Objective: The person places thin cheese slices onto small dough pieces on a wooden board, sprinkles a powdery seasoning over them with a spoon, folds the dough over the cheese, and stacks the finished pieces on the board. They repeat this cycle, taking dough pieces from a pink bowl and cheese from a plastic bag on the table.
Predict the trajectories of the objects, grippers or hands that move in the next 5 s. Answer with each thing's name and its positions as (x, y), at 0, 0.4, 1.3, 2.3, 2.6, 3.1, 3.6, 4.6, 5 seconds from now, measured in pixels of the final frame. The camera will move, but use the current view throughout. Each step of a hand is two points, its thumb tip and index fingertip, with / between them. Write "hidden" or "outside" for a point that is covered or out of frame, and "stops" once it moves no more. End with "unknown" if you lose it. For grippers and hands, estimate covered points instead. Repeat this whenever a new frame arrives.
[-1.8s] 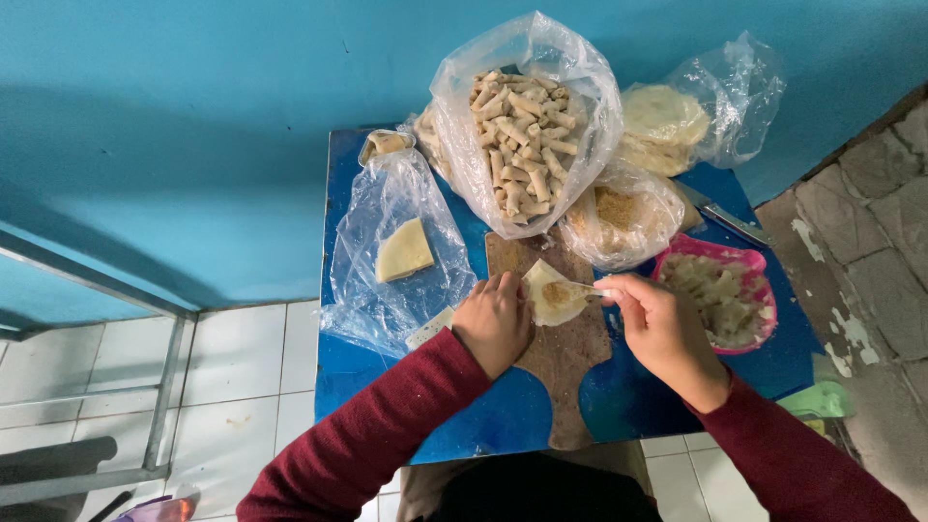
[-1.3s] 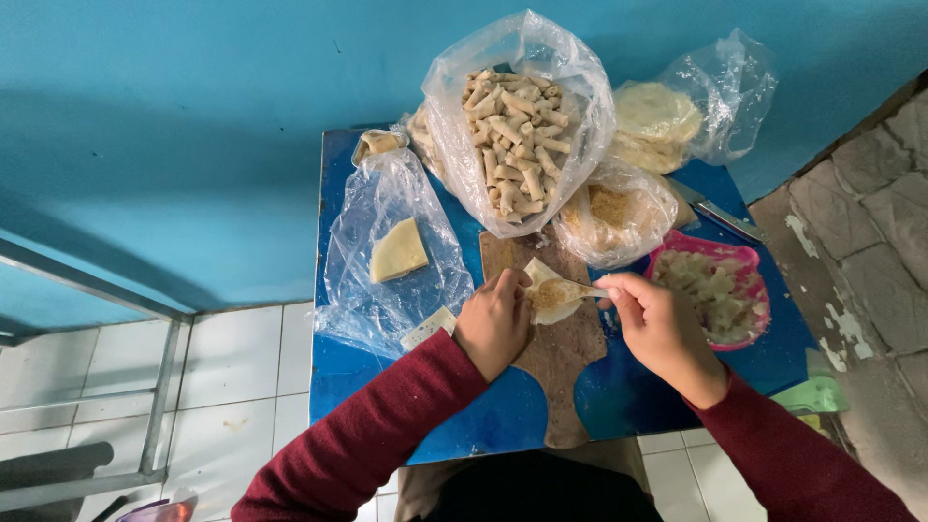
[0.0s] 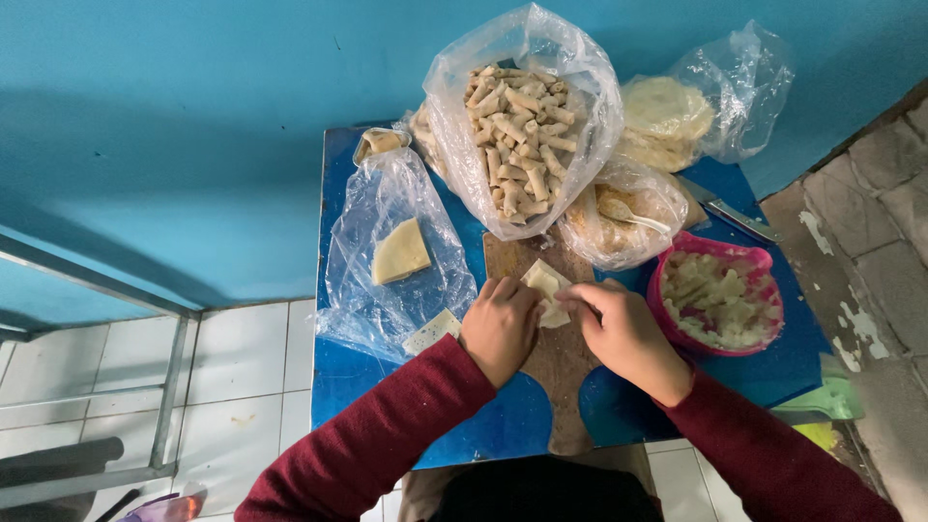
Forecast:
dough wrapper with filling: (547, 291) (549, 291) (548, 284) (549, 280) (545, 274) (548, 273) (544, 269) (537, 253) hidden
left hand: (538, 308)/(540, 297) (536, 320)/(547, 306) (536, 297)/(533, 288) (536, 306)/(537, 287) (528, 297)/(533, 280) (531, 308)/(538, 284) (527, 299)/(535, 276) (526, 294)/(508, 281) (528, 292)/(507, 288)
right hand: (571, 306)/(563, 295) (570, 312)/(571, 298) (565, 293)/(569, 285) (563, 291)/(562, 284) (563, 280)/(554, 270) (560, 279)/(556, 272) (568, 283)/(553, 273) (548, 257)/(534, 257) (623, 209)/(635, 205)

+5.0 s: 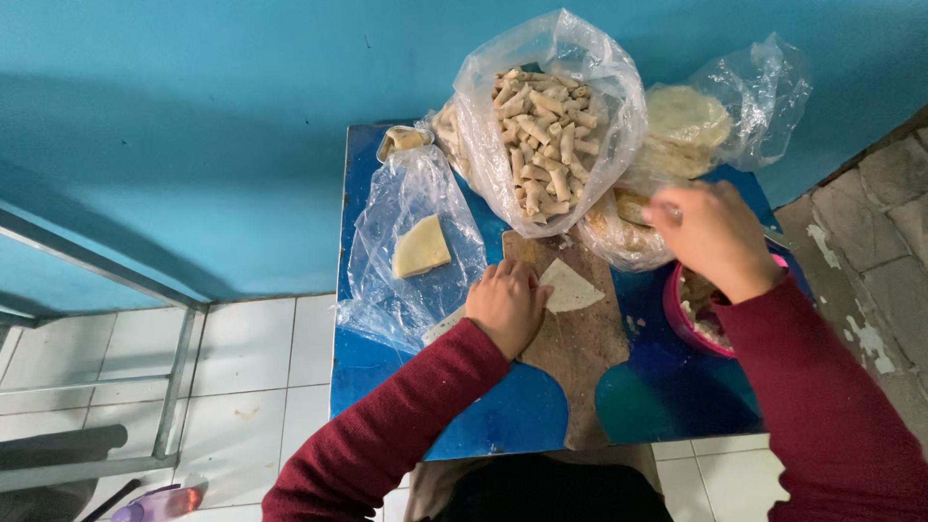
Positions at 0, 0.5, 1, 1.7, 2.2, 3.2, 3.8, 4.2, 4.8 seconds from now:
small plastic spoon: hidden (641, 202) (671, 209) (591, 302) (588, 306) (627, 212) stops
dough wrapper with filling: (568, 289) (574, 289) (580, 308) (570, 308) (568, 310) (573, 309) (564, 304) (563, 305) (561, 296)
left hand: (548, 288)/(527, 285) (548, 286)/(543, 278) (560, 298)/(565, 289) (538, 303)/(537, 286) (540, 305)/(538, 288) (552, 301)/(552, 292) (550, 311)/(555, 292) (552, 325)/(559, 306) (547, 304)/(552, 283)
right hand: (644, 210)/(656, 207) (646, 197)/(646, 194) (689, 195)/(683, 196) (628, 307)/(618, 297) (629, 312)/(616, 300) (620, 278)/(627, 267) (590, 311)/(591, 284) (579, 332)/(574, 315) (572, 305)/(577, 297)

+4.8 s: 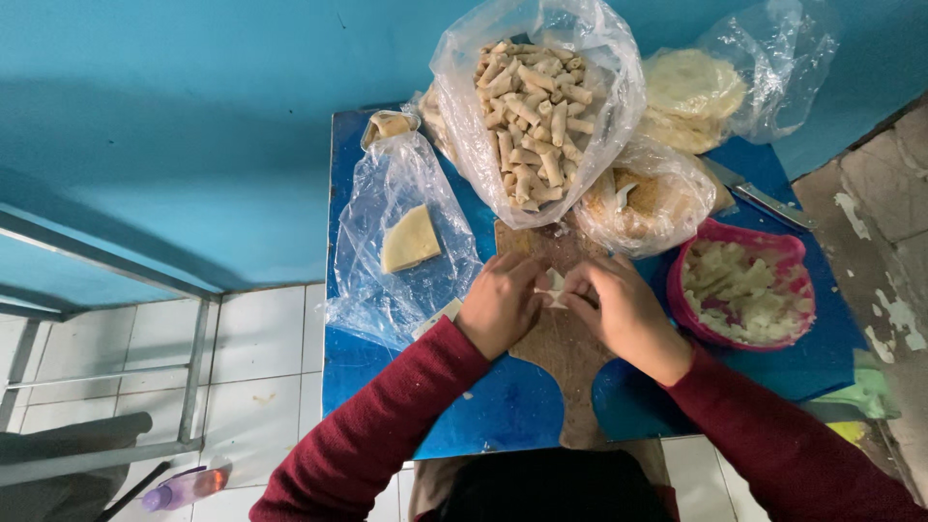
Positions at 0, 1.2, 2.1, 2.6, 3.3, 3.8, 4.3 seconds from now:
dough wrapper with filling: (551, 290) (554, 281) (552, 273) (516, 46) hidden hidden hidden
stack of pale yellow wrappers: (410, 241) (410, 241) (410, 241) (419, 240) (418, 236) (546, 276) (555, 325)
left hand: (538, 298)/(543, 276) (537, 292)/(541, 279) (459, 285)/(476, 272) (421, 238)/(408, 215) (436, 236)/(432, 218) (517, 258)/(542, 249) (548, 322)/(558, 298)
right hand: (564, 298)/(569, 290) (571, 282)/(560, 270) (554, 275)/(558, 263) (550, 200)/(587, 100) (512, 311)/(509, 264) (552, 300)/(558, 275) (598, 265)/(589, 265)

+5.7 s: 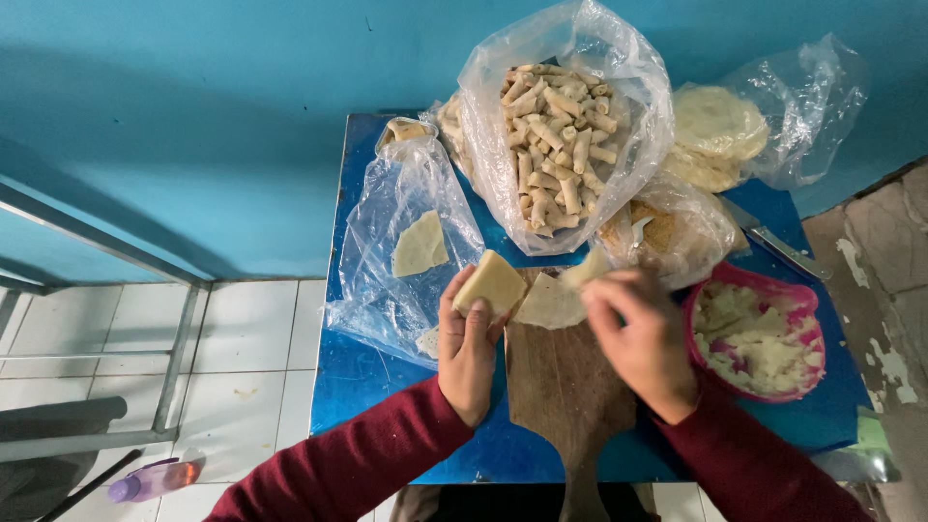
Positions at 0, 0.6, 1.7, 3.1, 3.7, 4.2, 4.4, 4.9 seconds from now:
stack of pale yellow wrappers: (490, 286) (498, 277) (537, 302) (511, 289) (490, 284) (500, 286) (531, 304) (548, 313)
thin pale wrapper slice: (587, 270) (544, 304) hidden hidden hidden hidden hidden hidden
thin pale wrapper slice: hidden hidden hidden hidden (599, 286) (547, 323) (550, 340) (550, 340)
left hand: (479, 302)/(475, 269) (485, 296)/(483, 262) (539, 335)/(529, 278) (496, 300)/(486, 263) (474, 301)/(466, 266) (482, 297)/(477, 263) (503, 316)/(512, 280) (537, 352)/(529, 284)
right hand: (593, 301)/(594, 292) (562, 324)/(568, 300) (548, 336)/(554, 317) (547, 361)/(567, 318) (608, 307)/(606, 295) (558, 368)/(556, 351) (555, 357)/(565, 336) (563, 347)/(572, 324)

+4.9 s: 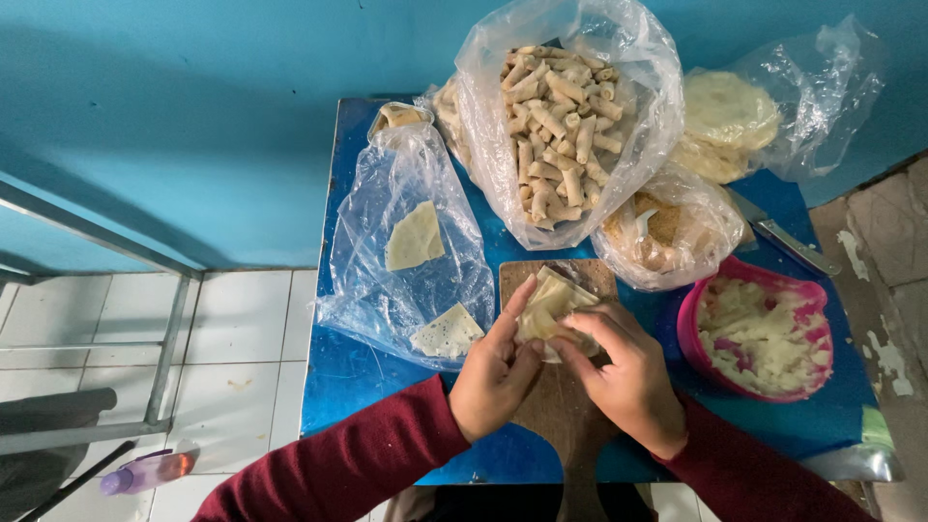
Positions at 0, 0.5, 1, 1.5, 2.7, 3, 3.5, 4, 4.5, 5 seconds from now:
stack of pale yellow wrappers: (548, 309) (482, 273) (501, 283) (548, 332) (502, 414) (504, 416) (500, 423) stops
thin pale wrapper slice: hidden (589, 292) (550, 333) hidden hidden hidden hidden hidden hidden hidden
left hand: (536, 349)/(528, 278) (475, 302)/(442, 247) (493, 307)/(465, 247) (537, 359)/(520, 280) (487, 436)/(435, 374) stops
right hand: (563, 345)/(573, 321) (595, 326)/(599, 315) (553, 375)/(561, 346) (563, 368)/(567, 340) (606, 428)/(584, 415) (591, 384)/(592, 369) (583, 371)/(579, 366) (592, 359)/(583, 342) (603, 372)/(610, 372) (586, 429)/(596, 420)

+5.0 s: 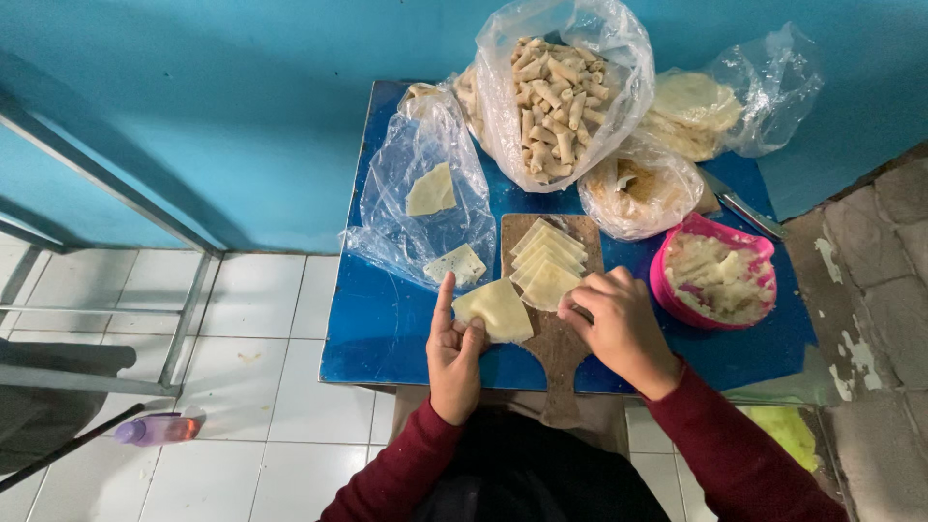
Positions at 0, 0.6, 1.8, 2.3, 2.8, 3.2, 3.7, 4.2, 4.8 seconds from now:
stack of pale yellow wrappers: (493, 312) (495, 310) (478, 308) (508, 319) (518, 337) (478, 309) (505, 319) (515, 326) (486, 318)
thin pale wrapper slice: hidden hidden hidden hidden (530, 307) (538, 288) stops
thin pale wrapper slice: hidden hidden hidden hidden hidden hidden hidden (525, 317) (587, 289)
left hand: (480, 323)/(446, 275) (482, 322)/(448, 274) (469, 326)/(422, 286) (501, 338)/(457, 288) (514, 341)/(467, 287) (471, 329)/(421, 288) (502, 339)/(454, 289) (512, 345)/(469, 291) (483, 331)/(429, 289)
right hand: (560, 315)/(568, 306) (554, 312)/(564, 309) (559, 327)/(546, 303) (536, 336)/(539, 311) (555, 324)/(548, 321) (568, 316)/(565, 301) (535, 351)/(539, 321) (542, 343)/(542, 326) (597, 301)/(598, 289)

